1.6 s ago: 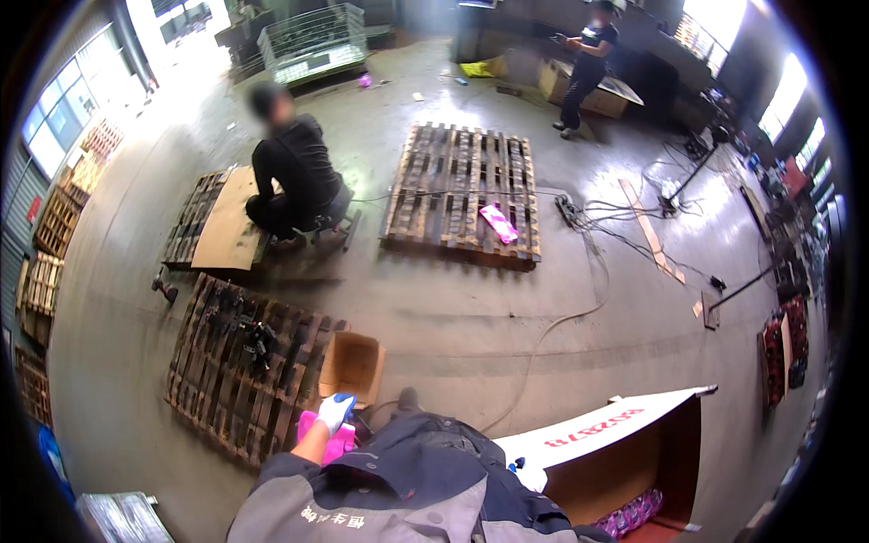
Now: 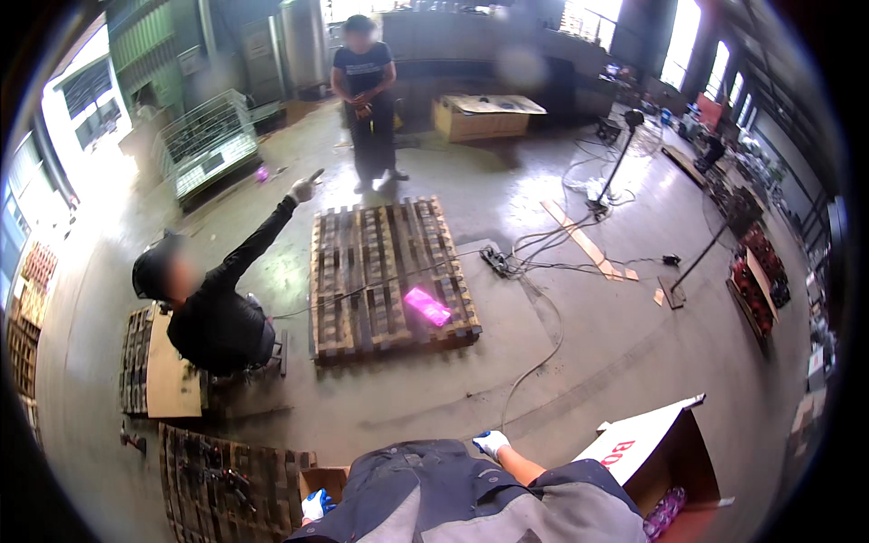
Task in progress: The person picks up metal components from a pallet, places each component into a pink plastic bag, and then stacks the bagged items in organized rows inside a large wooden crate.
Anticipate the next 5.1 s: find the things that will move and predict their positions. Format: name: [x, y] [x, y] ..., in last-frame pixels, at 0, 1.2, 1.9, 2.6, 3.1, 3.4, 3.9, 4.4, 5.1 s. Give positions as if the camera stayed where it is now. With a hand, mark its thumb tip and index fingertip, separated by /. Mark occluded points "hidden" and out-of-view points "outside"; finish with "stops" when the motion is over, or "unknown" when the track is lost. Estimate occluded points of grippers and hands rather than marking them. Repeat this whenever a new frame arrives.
right hand: [480, 441]/[485, 444] [457, 474]/[465, 473] [471, 463]/[474, 464] [457, 472]/[466, 474] [459, 476]/[467, 480] [458, 470]/[466, 475] stops

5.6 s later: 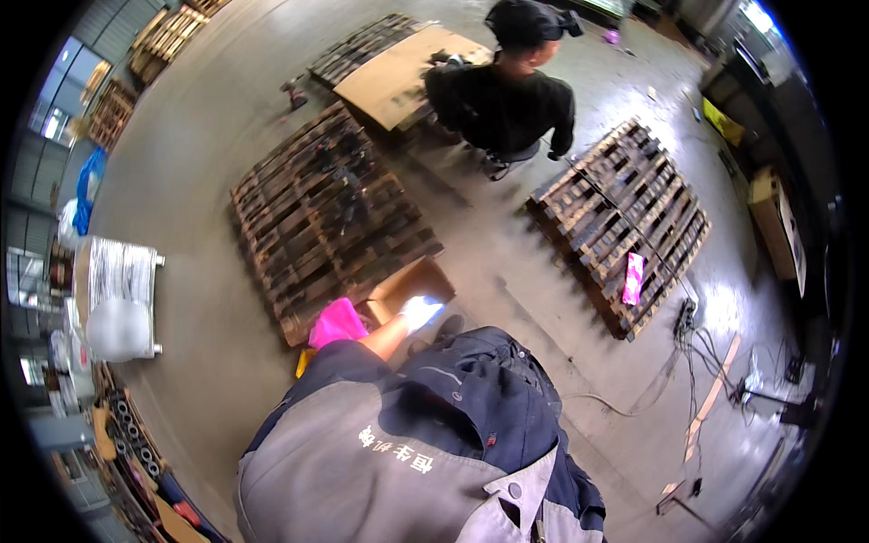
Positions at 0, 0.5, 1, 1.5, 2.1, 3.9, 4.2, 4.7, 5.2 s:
pink plastic bag: hidden hidden hidden hidden hidden [326, 340] [332, 339] [311, 350] [275, 363]
left hand: [432, 309]/[434, 309] [397, 337]/[397, 338] [410, 308]/[411, 313] [412, 357]/[412, 359] [402, 376]/[406, 377] [394, 370]/[392, 375] [408, 374]/[400, 378] [398, 369]/[397, 373] [391, 368]/[393, 372]
right hand: [546, 410]/[543, 410] [546, 374]/[544, 367] [542, 417]/[542, 416] [579, 346]/[577, 346] [545, 324]/[546, 319] [344, 330]/[346, 321] [352, 343]/[345, 331] [312, 341]/[321, 337] [302, 365]/[301, 362]

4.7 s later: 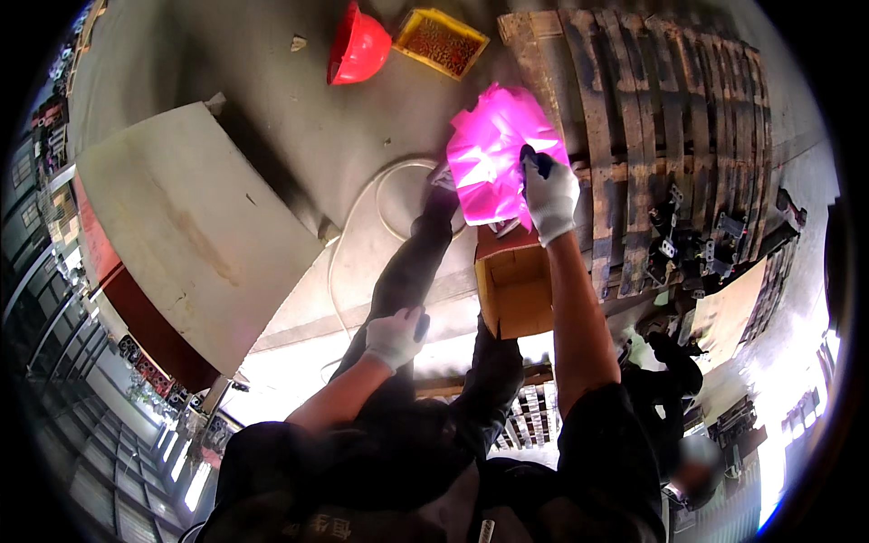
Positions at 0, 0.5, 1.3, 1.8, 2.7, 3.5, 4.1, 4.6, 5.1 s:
pink plastic bag: [505, 156] [530, 257] [548, 535] [556, 533] outside outside outside outside outside
left hand: [426, 324]/[418, 311] [429, 322]/[421, 309] [518, 526]/[575, 503] [560, 510]/[578, 495] outside outside outside outside outside
right hand: [523, 155]/[523, 172] [486, 307]/[496, 296] [561, 523]/[577, 512] [548, 540]/[571, 532] [574, 527]/[578, 518] outside outside outside outside

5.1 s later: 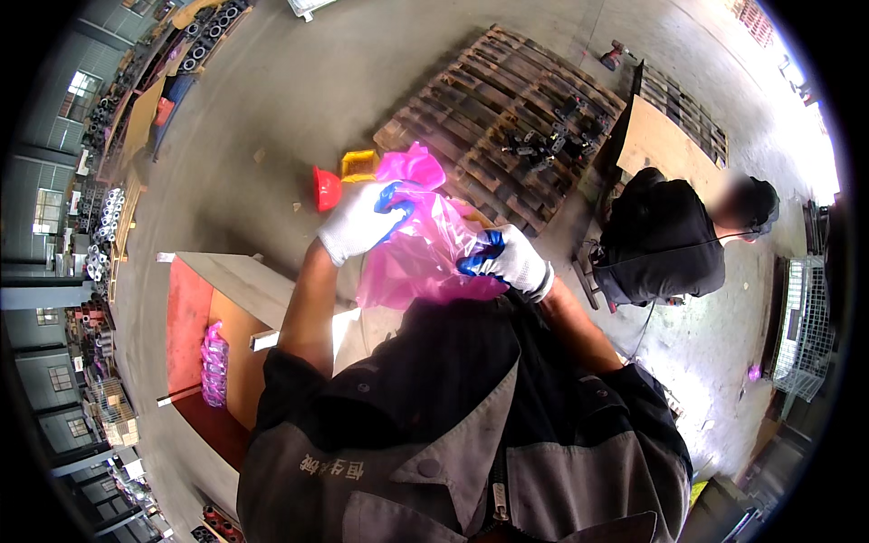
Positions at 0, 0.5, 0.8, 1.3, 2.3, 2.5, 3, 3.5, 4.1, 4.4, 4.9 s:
pink plastic bag: [424, 251] [443, 223] [485, 207] [477, 227] [464, 220] [474, 226] [503, 243] [511, 241] [500, 248] [507, 239] [539, 227]
left hand: [406, 211]/[414, 201] [416, 198]/[403, 156] [449, 247]/[443, 221] [458, 231]/[460, 221] [395, 179]/[410, 170] [410, 180]/[419, 173] [436, 206]/[436, 188] [464, 253]/[477, 240] [424, 219]/[423, 208] [447, 229]/[441, 208] [436, 207]/[460, 204]
right hand: [472, 266]/[465, 260] [468, 267]/[469, 261] [472, 239]/[472, 230] [491, 227]/[481, 241] [558, 239]/[593, 216] [520, 244]/[574, 193] [564, 242]/[563, 219] [558, 248]/[557, 224] [579, 246]/[564, 246] [556, 263]/[570, 232] [614, 237]/[602, 219]

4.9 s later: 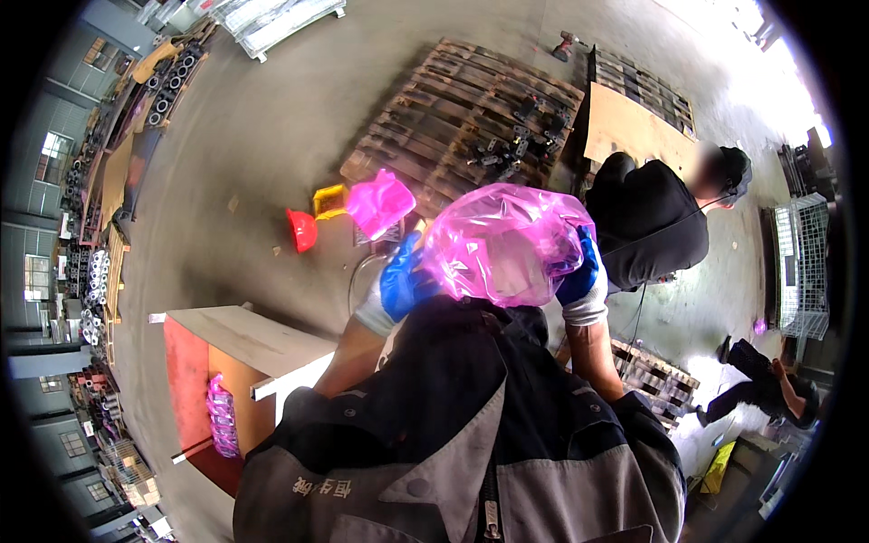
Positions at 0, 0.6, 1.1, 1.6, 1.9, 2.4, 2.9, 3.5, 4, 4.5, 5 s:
pink plastic bag: [505, 244] [519, 236] [522, 225] [470, 232] [465, 266] [440, 266] [429, 260] [433, 285] [440, 289] [435, 286] [432, 285]
dark cast metal bracket with bore: hidden hidden hidden hidden hidden [490, 152] [490, 152] [476, 152] [483, 160] [466, 202] [464, 206]
left hand: [401, 242]/[424, 233] [455, 260]/[457, 244] [391, 262]/[392, 236] [415, 266]/[418, 250] [433, 288]/[439, 280] [396, 289]/[402, 283] [417, 289]/[418, 286] [461, 302]/[456, 297] [463, 302]/[458, 296] [457, 304]/[450, 294] [453, 303]/[443, 292]
right hand: [582, 240]/[568, 224] [587, 244]/[582, 216] [614, 261]/[627, 236] [536, 272]/[532, 271] [518, 288]/[514, 290] [517, 254]/[505, 253] [517, 225]/[514, 231] [478, 170]/[473, 158] [479, 158]/[476, 154] [471, 207]/[474, 200] [468, 212]/[466, 208]

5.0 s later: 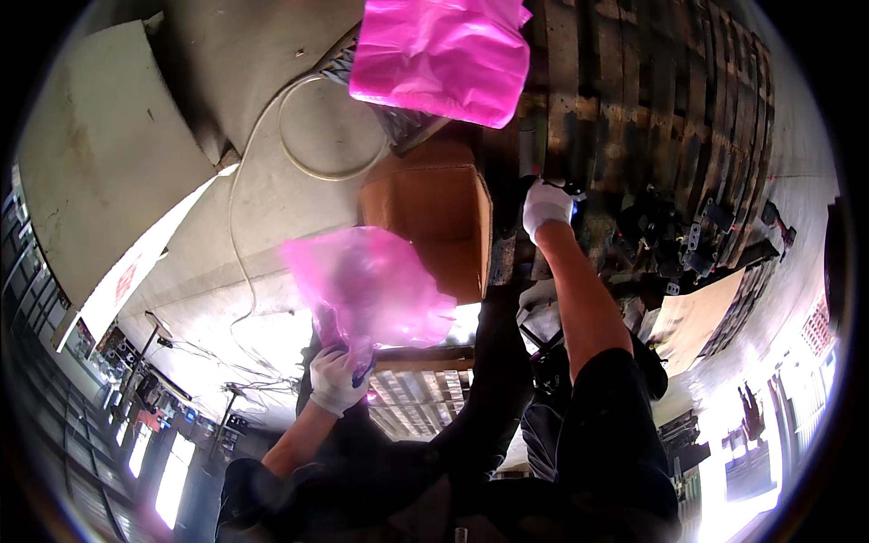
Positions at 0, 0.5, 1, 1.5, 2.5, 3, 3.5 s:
pink plastic bag: [367, 288] [366, 289] [361, 291] [140, 294] [293, 541] outside outside
dark cast metal bracket with bore: [543, 194] [546, 234] [550, 431] hidden hidden hidden hidden
left hand: [365, 366]/[367, 342] [361, 369]/[362, 341] [338, 335]/[335, 324] [141, 331]/[146, 325] outside [152, 542]/[171, 538] unknown
right hand: [536, 204]/[541, 193] [544, 240]/[558, 241] [527, 443]/[542, 427] outside unknown

